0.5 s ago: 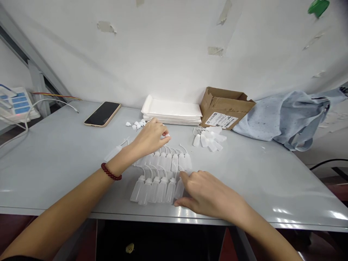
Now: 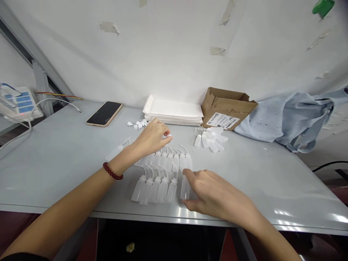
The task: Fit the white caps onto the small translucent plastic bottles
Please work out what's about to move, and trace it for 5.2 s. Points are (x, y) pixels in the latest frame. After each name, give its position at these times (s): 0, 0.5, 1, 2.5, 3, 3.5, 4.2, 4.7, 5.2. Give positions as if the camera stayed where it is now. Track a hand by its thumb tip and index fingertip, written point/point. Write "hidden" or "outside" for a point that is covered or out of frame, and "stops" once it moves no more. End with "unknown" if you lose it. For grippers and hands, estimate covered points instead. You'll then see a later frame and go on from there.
small translucent plastic bottle: (185, 187) (188, 160) (190, 149) (181, 150) (181, 152) (183, 154) (189, 151) stops
white bottle cap: (169, 135) (170, 132) (174, 144) (177, 140) (176, 139) (177, 138) (180, 145) (182, 146) (183, 147)
left hand: (171, 136)/(168, 139) (172, 133)/(170, 133) (178, 146)/(174, 145) (180, 140)/(181, 142) (182, 143)/(180, 148) (182, 143)/(182, 147) (184, 149)/(188, 146) (184, 143)/(184, 147) (183, 146)/(184, 148)
right hand: (188, 196)/(191, 190) (194, 171)/(184, 151) (192, 159)/(186, 139) (189, 156)/(178, 137) (188, 159)/(180, 141) (188, 158)/(183, 153) (185, 153)/(189, 149) (185, 154)/(188, 148) (186, 153)/(190, 151)

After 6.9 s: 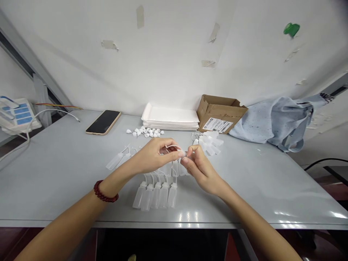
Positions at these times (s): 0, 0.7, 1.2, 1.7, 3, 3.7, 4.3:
small translucent plastic bottle: (186, 157) (186, 155) (187, 154) (187, 156) (204, 140) hidden hidden
left hand: (183, 155)/(183, 157) (184, 153)/(181, 161) (184, 152)/(181, 159) (182, 156)/(183, 159) (155, 137)/(153, 140) (158, 139)/(160, 138) (160, 140)/(161, 139)
right hand: (185, 158)/(188, 159) (185, 156)/(188, 159) (182, 157)/(183, 153) (181, 158)/(180, 162) (204, 143)/(207, 139) (188, 175)/(186, 155) (187, 176)/(185, 160)

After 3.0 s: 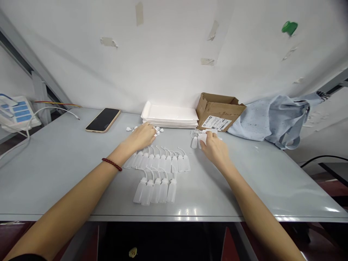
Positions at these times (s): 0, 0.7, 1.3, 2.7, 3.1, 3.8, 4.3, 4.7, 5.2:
small translucent plastic bottle: (186, 164) (186, 164) (187, 163) (185, 148) (186, 151) stops
white bottle cap: hidden (160, 134) (161, 135) (179, 142) (180, 145) (178, 147) stops
left hand: (155, 135)/(153, 138) (158, 136)/(159, 136) (160, 137)/(161, 137) (181, 142)/(180, 142) (182, 145)/(180, 145) (181, 147)/(182, 148) (180, 148)/(180, 148) (180, 149)/(178, 150) (181, 151)/(180, 148)
right hand: (203, 141)/(206, 137) (187, 171)/(185, 152) (186, 173)/(185, 157) (184, 154)/(181, 143) (184, 155)/(182, 147) (182, 156)/(182, 150) (181, 156)/(182, 151) (181, 157)/(180, 151) (181, 156)/(182, 149)

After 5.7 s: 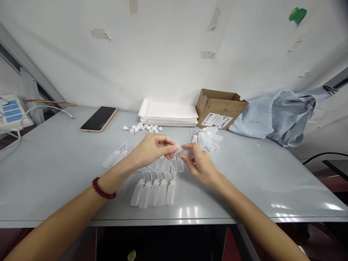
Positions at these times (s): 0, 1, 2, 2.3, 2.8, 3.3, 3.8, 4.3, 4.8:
left hand: (179, 148)/(178, 151) (179, 150)/(181, 151) (179, 149)/(178, 155) (179, 152)/(180, 155) (180, 149)/(178, 156) (180, 149)/(175, 159) (180, 148)/(174, 160) (180, 155)/(177, 160) (179, 149)/(175, 156)
right hand: (181, 156)/(181, 149) (181, 156)/(181, 149) (181, 157)/(180, 149) (181, 156)/(181, 152) (182, 155)/(184, 149) (181, 155)/(182, 149) (181, 155)/(182, 149) (183, 149)/(182, 153) (178, 157)/(178, 152)

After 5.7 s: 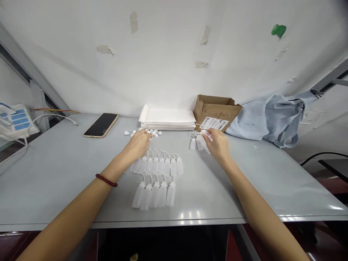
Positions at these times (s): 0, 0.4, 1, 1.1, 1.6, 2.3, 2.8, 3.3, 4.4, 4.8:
small translucent plastic bottle: (179, 166) (179, 166) (179, 166) (179, 166) (180, 165) (181, 163) (180, 152) (176, 155) (177, 155) (179, 153)
white bottle cap: hidden hidden (149, 140) (149, 141) (149, 141) (150, 140) (170, 145) (172, 146) (171, 150) (174, 149)
left hand: (149, 139)/(153, 137) (147, 141)/(152, 139) (147, 141)/(152, 141) (147, 141)/(152, 141) (148, 141)/(152, 141) (150, 141)/(153, 141) (172, 147)/(171, 146) (173, 145)/(175, 147) (171, 149)/(171, 154) (176, 149)/(176, 155)
right hand: (204, 135)/(205, 133) (205, 136)/(205, 134) (184, 159)/(183, 151) (182, 168)/(180, 154) (180, 182)/(177, 158) (183, 172)/(179, 155) (184, 159)/(174, 143) (181, 162)/(170, 144) (182, 162)/(174, 162) (180, 157)/(175, 148)

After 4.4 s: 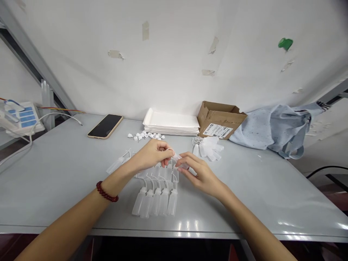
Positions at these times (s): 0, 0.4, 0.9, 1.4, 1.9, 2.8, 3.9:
left hand: (174, 154)/(174, 159) (180, 155)/(179, 161) (180, 157)/(184, 158) (181, 154)/(179, 158) (181, 159)/(181, 157) (183, 156)/(180, 161) (183, 156)/(179, 163)
right hand: (185, 169)/(177, 169) (183, 164)/(179, 154) (184, 159)/(179, 159) (184, 164)/(179, 155) (184, 159)/(179, 156) (184, 162)/(182, 155) (185, 163)/(185, 157)

